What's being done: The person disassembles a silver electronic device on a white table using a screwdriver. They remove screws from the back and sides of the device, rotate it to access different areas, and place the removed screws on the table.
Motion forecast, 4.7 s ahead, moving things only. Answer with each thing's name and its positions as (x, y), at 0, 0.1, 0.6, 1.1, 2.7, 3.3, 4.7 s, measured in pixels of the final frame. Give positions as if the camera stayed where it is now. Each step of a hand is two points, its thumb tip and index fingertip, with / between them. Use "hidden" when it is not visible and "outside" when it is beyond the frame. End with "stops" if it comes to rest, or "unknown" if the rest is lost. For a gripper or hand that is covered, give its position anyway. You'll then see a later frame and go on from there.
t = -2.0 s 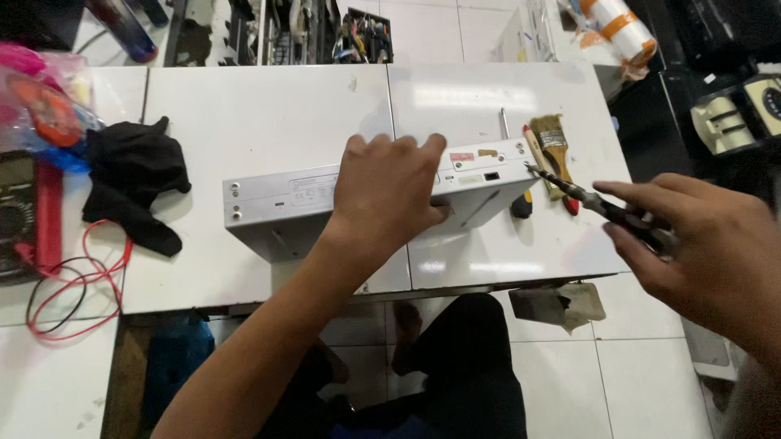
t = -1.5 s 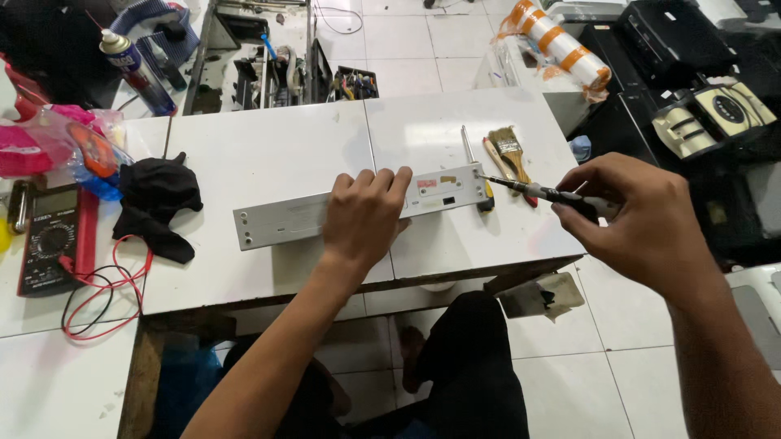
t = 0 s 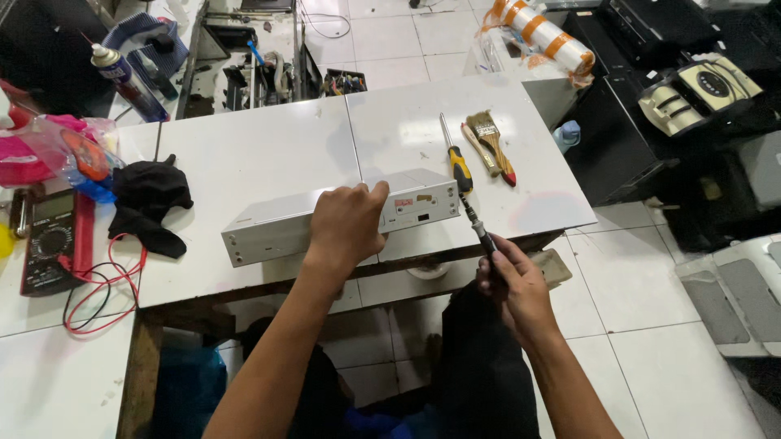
silver Canon portable printer: (342, 219) (344, 225) (356, 233) (343, 217) (338, 204) (336, 219) (345, 234)
black and silver precision screwdriver: (481, 233) (488, 232) (506, 258) (450, 208) (432, 189) stops
yellow and black screwdriver: (455, 156) (455, 156) (455, 156) (455, 156) (589, 165) (525, 182) (514, 187)
left hand: (362, 228)/(376, 199) (367, 234)/(377, 205) (378, 240)/(393, 207) (354, 260)/(389, 200) (371, 222)/(351, 195) (378, 230)/(355, 204) (386, 252)/(370, 206)
right hand: (494, 255)/(486, 236) (503, 254)/(493, 235) (518, 274)/(507, 257) (457, 233)/(448, 211) (611, 188)/(618, 160) (550, 195)/(554, 180) (530, 200)/(530, 171)

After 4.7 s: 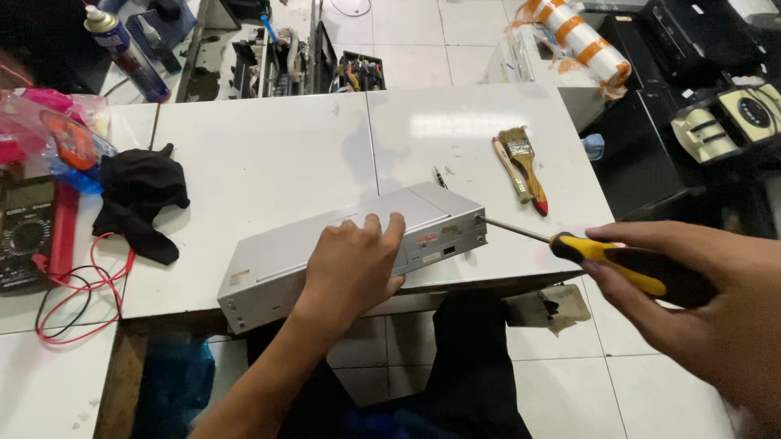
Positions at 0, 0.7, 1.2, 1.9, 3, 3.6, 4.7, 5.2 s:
silver Canon portable printer: (354, 256) (339, 245) (338, 244) (330, 229) (322, 209) (308, 179) stops
yellow and black screwdriver: (571, 248) (508, 314) (489, 314) (472, 313) (463, 281) (443, 244) (450, 223) (447, 227)
left hand: (398, 279)/(385, 227) (366, 250)/(386, 224) (369, 257)/(390, 235) (380, 280)/(382, 234) (414, 204)/(423, 179) (391, 170)/(405, 151) (393, 161)/(402, 141) (394, 163)/(403, 143)
right hand: (589, 266)/(593, 231) (525, 332)/(500, 304) (489, 333)/(486, 303) (488, 331)/(460, 317) (471, 298)/(468, 273) (445, 255)/(448, 236) (460, 226)/(450, 222) (457, 228)/(448, 236)

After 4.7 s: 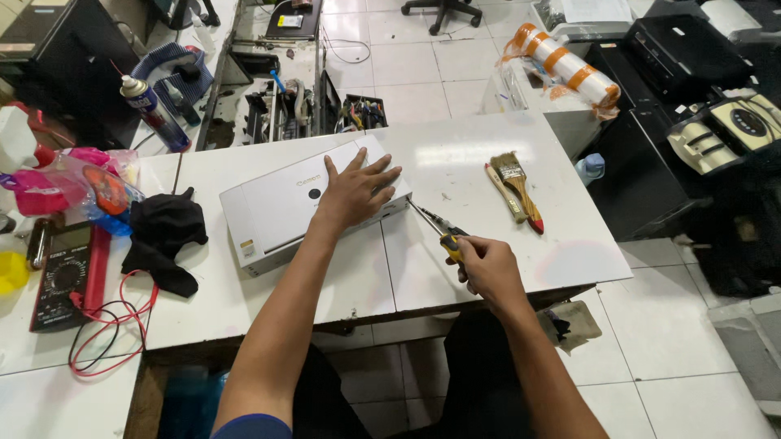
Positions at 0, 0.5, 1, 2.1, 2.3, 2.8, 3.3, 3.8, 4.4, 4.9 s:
silver Canon portable printer: (315, 204) (314, 205) (315, 207) (322, 221) (318, 227) (328, 229) (322, 199) (325, 192) (323, 235) (331, 218)
yellow and black screwdriver: (448, 241) (446, 246) (444, 251) (462, 296) (476, 262) (475, 190) (480, 154) (484, 132) (522, 34) (520, 59)
left hand: (392, 188)/(400, 170) (393, 190)/(401, 171) (396, 195)/(402, 177) (321, 297)/(306, 210) (274, 315)/(235, 252) (264, 278)/(217, 239) (242, 170)/(216, 180) (433, 179)/(397, 155) (439, 207)/(391, 191) (442, 227)/(405, 189)
right hand: (458, 243)/(449, 241) (456, 246)/(449, 254) (442, 261)/(451, 245) (464, 316)/(465, 294) (458, 282)/(463, 275) (450, 212)/(452, 212) (453, 174)/(456, 178) (473, 162)/(477, 143) (541, 0)/outside outside

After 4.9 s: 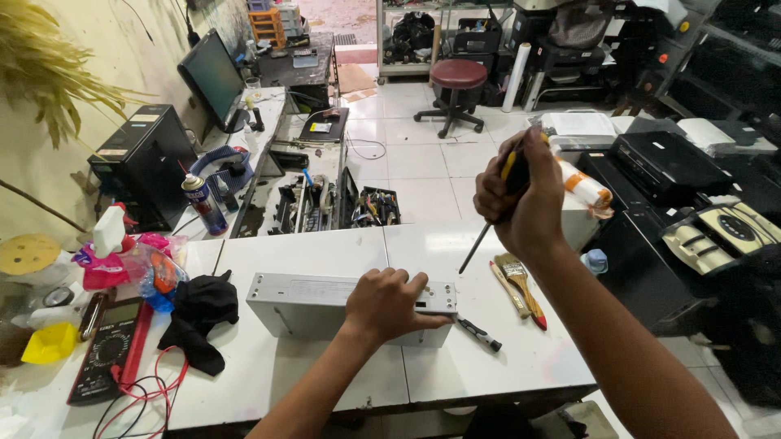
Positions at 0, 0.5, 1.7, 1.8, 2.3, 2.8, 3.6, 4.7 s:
yellow and black screwdriver: (500, 205) (470, 213) (471, 211) (471, 212) (463, 218) (457, 223) (448, 219) (457, 220)
right hand: (539, 128)/(503, 158) (496, 150)/(471, 177) (494, 151)/(472, 177) (492, 151)/(472, 177) (482, 159)/(480, 154) (460, 163)/(477, 154) (455, 171)/(464, 159) (461, 172)/(469, 159)

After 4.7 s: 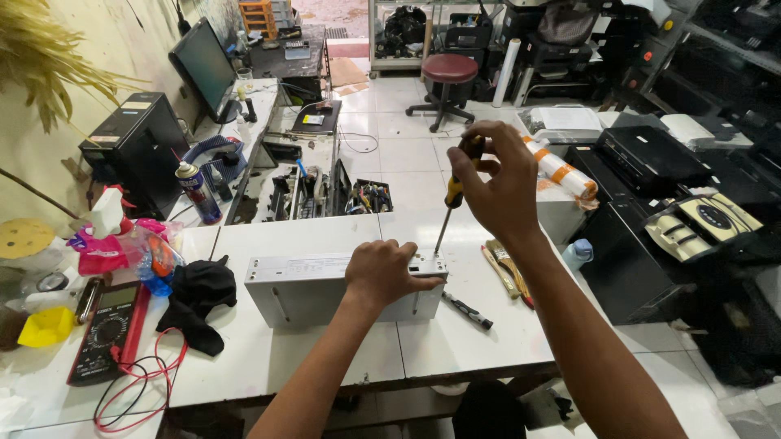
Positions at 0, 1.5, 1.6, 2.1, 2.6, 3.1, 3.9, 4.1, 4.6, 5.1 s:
left hand: (442, 285)/(408, 255) (442, 285)/(399, 266) stops
right hand: (458, 149)/(466, 137) (461, 147)/(471, 126) (463, 144)/(464, 130) (439, 158)/(459, 134) (441, 158)/(461, 130) (452, 153)/(476, 130) (443, 149)/(465, 123) (454, 146)/(452, 124) (437, 149)/(448, 131) (439, 152)/(456, 120)

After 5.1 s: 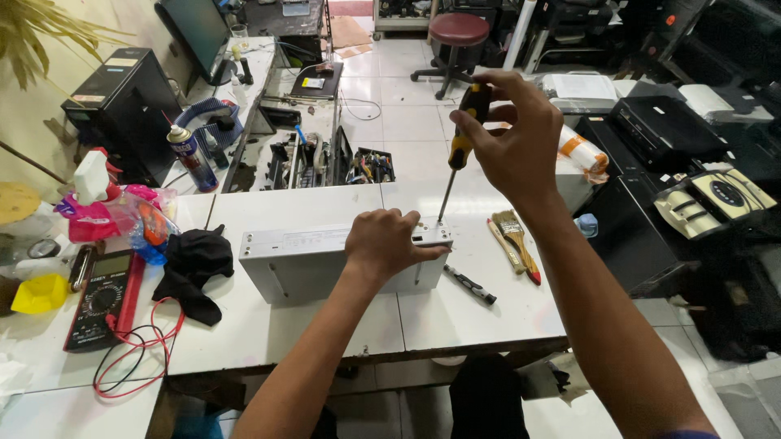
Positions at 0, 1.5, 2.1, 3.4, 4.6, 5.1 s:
yellow and black screwdriver: (459, 156) (472, 146) (494, 201) (513, 180) (488, 181) (488, 178)
right hand: (454, 114)/(476, 76) (472, 106)/(493, 67) (511, 174)/(537, 154) (543, 151)/(578, 116) (501, 152)/(530, 110) (504, 146)/(533, 109)

